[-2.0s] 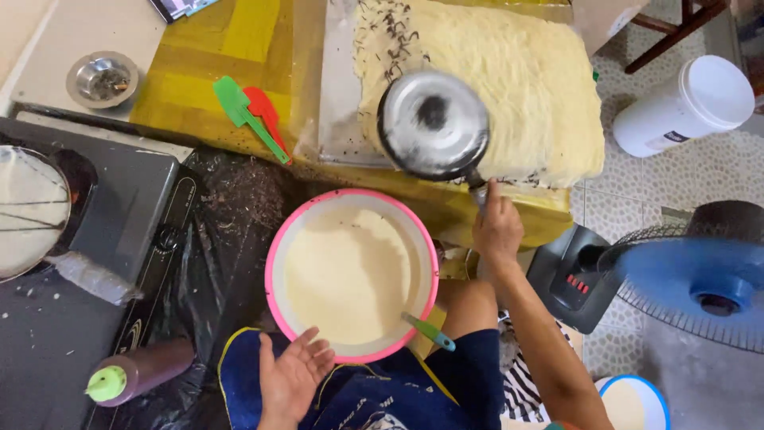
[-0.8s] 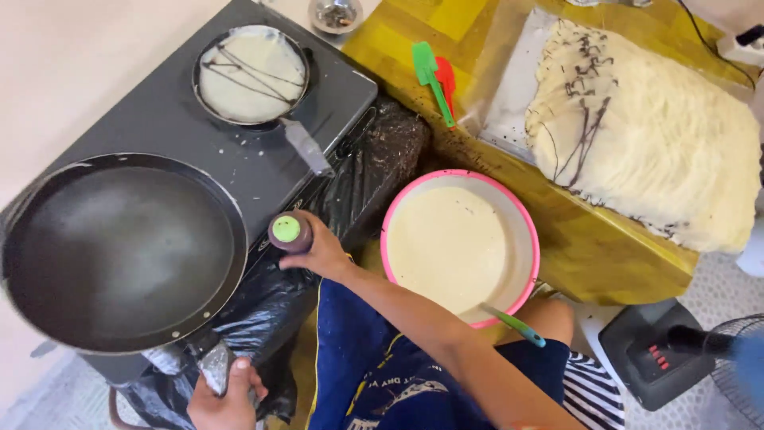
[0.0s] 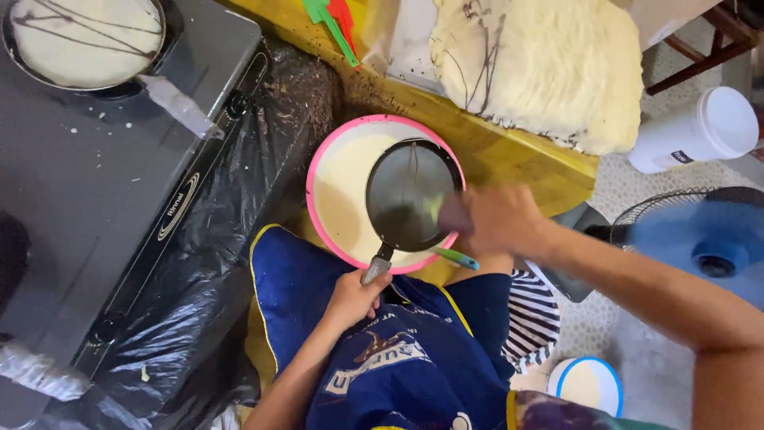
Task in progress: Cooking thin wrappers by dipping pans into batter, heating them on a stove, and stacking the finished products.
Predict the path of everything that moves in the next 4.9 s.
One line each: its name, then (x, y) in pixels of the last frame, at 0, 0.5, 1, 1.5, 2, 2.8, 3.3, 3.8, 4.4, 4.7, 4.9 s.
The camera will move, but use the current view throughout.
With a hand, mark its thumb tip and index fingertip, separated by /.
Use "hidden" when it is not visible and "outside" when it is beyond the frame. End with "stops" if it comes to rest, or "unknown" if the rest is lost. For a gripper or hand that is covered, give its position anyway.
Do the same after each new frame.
small black frying pan with wrapped handle: (414, 195) (368, 166) (17, 245) (332, 178) (364, 167) (340, 151) (358, 139) (393, 189) (417, 180) (379, 169) (412, 176)
chocolate squeeze bottle with green cap: (460, 213) (470, 179) (213, 190) stops
ladle with green handle: (442, 252) (442, 252) (442, 252) (438, 246) (480, 190) (438, 149) (436, 172) (434, 173) (465, 156) (467, 203) (450, 239)
left hand: (388, 274)/(378, 292) (352, 269)/(349, 285) (196, 347)/(199, 348) (322, 269)/(305, 283) (329, 238)/(299, 252) (323, 217)/(324, 242) (364, 235)/(369, 251) (365, 230)/(352, 254) (375, 256)/(369, 273) (344, 243)/(316, 254) (346, 241)/(319, 251)
right hand: (465, 240)/(479, 210) (440, 196)/(473, 153) (200, 217)/(210, 168) (450, 249)/(453, 249) (517, 209)/(519, 208) (495, 189)/(481, 167) (514, 214)/(490, 193) (477, 215)/(475, 190) (509, 212)/(514, 185) (497, 234)/(502, 220) (475, 258)/(470, 249)

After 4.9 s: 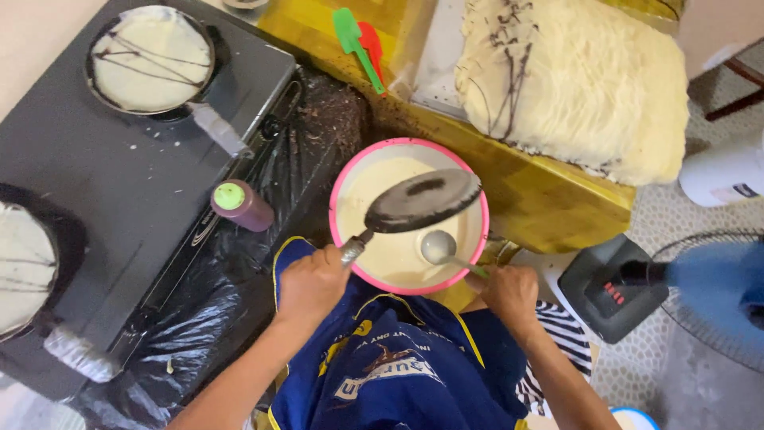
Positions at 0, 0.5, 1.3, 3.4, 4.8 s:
small black frying pan with wrapped handle: (424, 201) (403, 205) (333, 183) hidden (22, 282)
small black frying pan with wrapped handle: (14, 269) (14, 269) outside outside (374, 223)
chocolate squeeze bottle with green cap: (242, 205) (242, 205) (242, 205) (242, 205) (409, 234)
ladle with green handle: (466, 265) (456, 272) (459, 280) stops
left hand: (356, 259)/(330, 266) (342, 258)/(335, 265) (237, 270)/(236, 276) unknown
right hand: (490, 287)/(486, 276) (472, 286)/(465, 275) (27, 333)/(38, 349) (552, 5)/outside (413, 263)/(417, 221)

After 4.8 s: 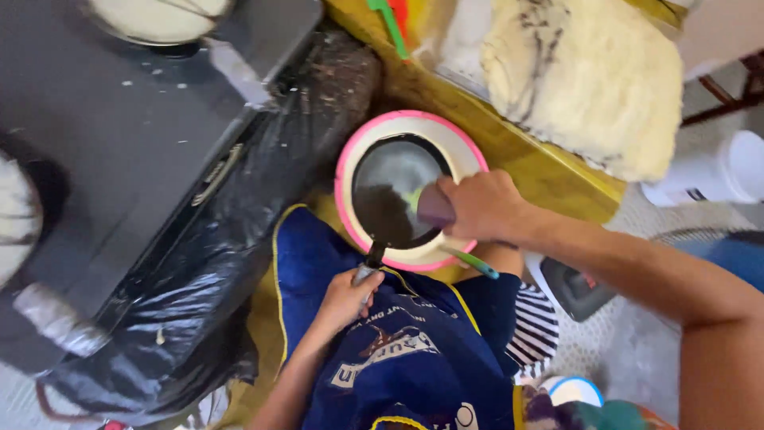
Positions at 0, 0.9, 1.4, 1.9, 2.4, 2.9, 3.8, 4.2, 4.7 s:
small black frying pan with wrapped handle: (402, 191) (209, 153) (228, 158) (383, 173) (402, 153) (387, 137) (432, 165) (439, 178) (457, 180)
chocolate squeeze bottle with green cap: (439, 204) (383, 145) (314, 158) (249, 170) stops
ladle with green handle: (460, 254) (460, 254) (460, 254) (465, 228) (510, 202) (481, 163) (483, 169) (487, 172) (513, 165)
left hand: (380, 276)/(373, 291) (283, 282)/(279, 291) (295, 296)/(284, 292) (363, 249)/(347, 269) (370, 217)/(345, 230) (367, 198)/(364, 221) (404, 207)/(398, 231) (403, 235)/(390, 253) (413, 247)/(405, 264)
right hand: (444, 233)/(448, 192) (366, 167)/(383, 122) (300, 205)/(305, 185) (480, 241)/(481, 239) (554, 235)/(550, 224) (524, 212)/(525, 185) (521, 216)/(525, 191) (522, 223)/(524, 198) (551, 224)/(559, 198)

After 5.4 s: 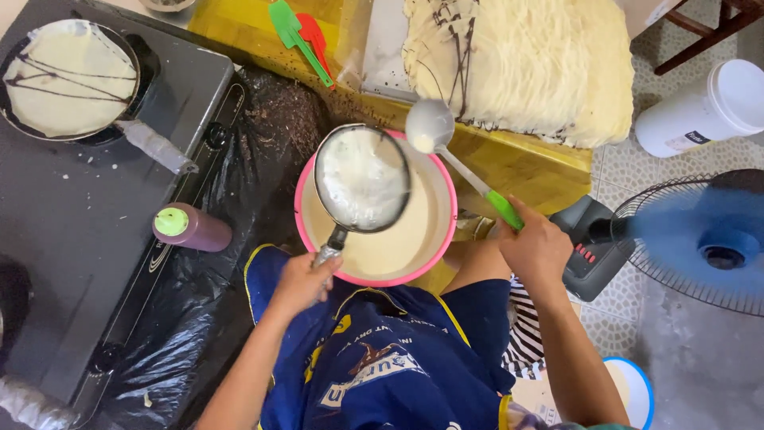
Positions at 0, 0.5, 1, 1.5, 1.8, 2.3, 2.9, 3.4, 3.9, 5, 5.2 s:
small black frying pan with wrapped handle: (363, 179) (369, 191) (362, 184) (325, 176) (149, 84) (72, 87) stops
small black frying pan with wrapped handle: (70, 80) (70, 80) (70, 80) (67, 82) outside (397, 31) outside outside (149, 163) (358, 214) (362, 209)
chocolate squeeze bottle with green cap: (193, 228) (193, 228) (193, 228) (193, 228) (193, 228) (193, 228) (193, 228) (193, 228) hidden (386, 191) (410, 208)
ladle with green handle: (466, 172) (438, 250) (431, 254) (436, 256) stops
left hand: (339, 258)/(331, 272) (315, 256)/(308, 262) (312, 248)/(305, 264) (321, 253)/(319, 273) (208, 154)/(222, 166) (114, 139)/(157, 132) (252, 248)/(300, 238) (362, 238)/(354, 248) (307, 251)/(294, 239) (349, 305)/(347, 320) (355, 301)/(351, 316)
right hand: (502, 224)/(509, 203) (459, 265)/(454, 254) (430, 248)/(446, 238) (120, 123)/(130, 150) (221, 16)/(206, 39) (460, 94)/(462, 114) (508, 17)/outside outside (284, 233)/(275, 250) (396, 227)/(399, 183) (417, 242)/(417, 192)

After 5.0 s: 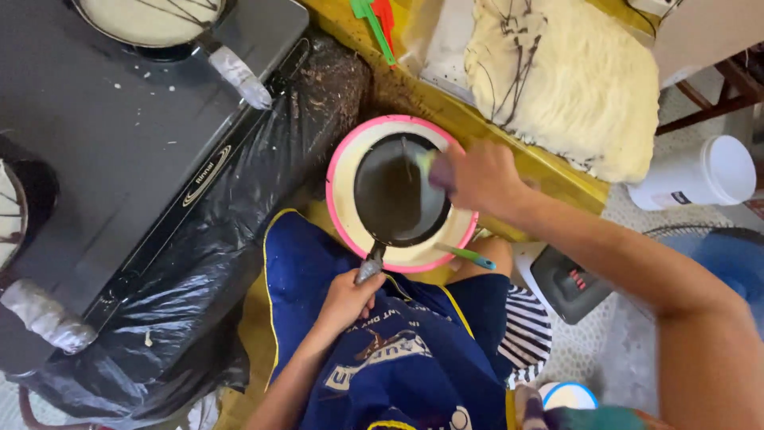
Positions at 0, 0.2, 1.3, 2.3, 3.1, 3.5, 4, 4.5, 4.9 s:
small black frying pan with wrapped handle: (403, 190) (411, 185) (249, 122) (395, 172) (388, 158) (385, 147) (383, 154) (415, 177) (430, 186)
chocolate squeeze bottle with green cap: (448, 171) (474, 190) hidden (241, 170) stops
ladle with green handle: (456, 252) (456, 252) hidden (455, 250) (482, 203) (462, 169) (471, 160) (471, 175) (480, 182)
left hand: (381, 275)/(374, 289) (389, 271)/(381, 286) (290, 265)/(289, 281) (371, 260)/(360, 280) (350, 220)/(329, 235) (357, 205)/(353, 229) (366, 239)/(374, 258) (381, 210)/(374, 235) (388, 242)/(374, 258)
right hand: (449, 207)/(458, 167) (474, 223)/(479, 177) (367, 102)/(354, 97) (467, 258)/(473, 245) (530, 237)/(520, 216) (511, 223)/(504, 193) (533, 219)/(515, 188) (507, 232)/(509, 201) (506, 233)/(509, 210)

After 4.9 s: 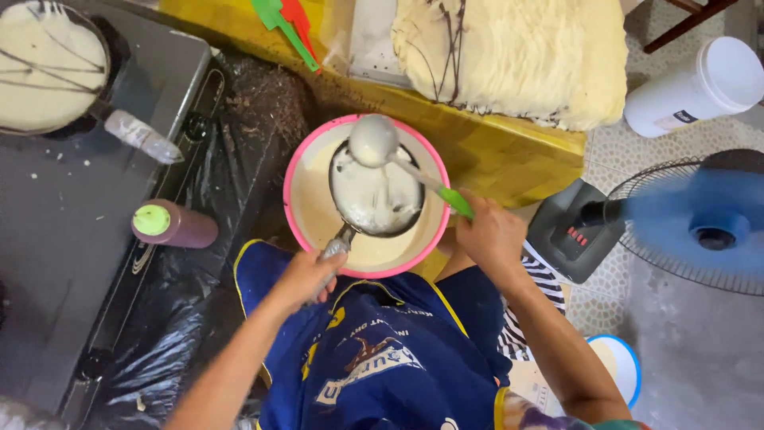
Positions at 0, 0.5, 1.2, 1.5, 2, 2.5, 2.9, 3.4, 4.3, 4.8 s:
small black frying pan with wrapped handle: outside outside outside outside outside outside outside outside (309, 114) outside
small black frying pan with wrapped handle: (376, 188) (394, 166) (374, 150) (373, 149) (347, 157) (311, 149) (264, 118) outside outside hidden
ladle with green handle: (418, 176) (415, 149) (471, 182) (469, 180) (473, 176) (429, 237) (425, 245) (438, 249) stops
left hand: (347, 255)/(338, 273) (387, 269)/(385, 280) (351, 251)/(347, 266) (352, 248)/(349, 265) (331, 248)/(325, 265) (313, 252)/(307, 269) (309, 252)/(312, 259) outside outside/(62, 371) unknown
right hand: (463, 218)/(463, 193) (489, 208)/(471, 175) (554, 243)/(531, 212) (555, 242)/(529, 213) (529, 238)/(526, 207) (454, 257)/(441, 245) (436, 260)/(430, 248) (71, 400)/(95, 382) (397, 209)/(371, 204) (494, 15)/outside

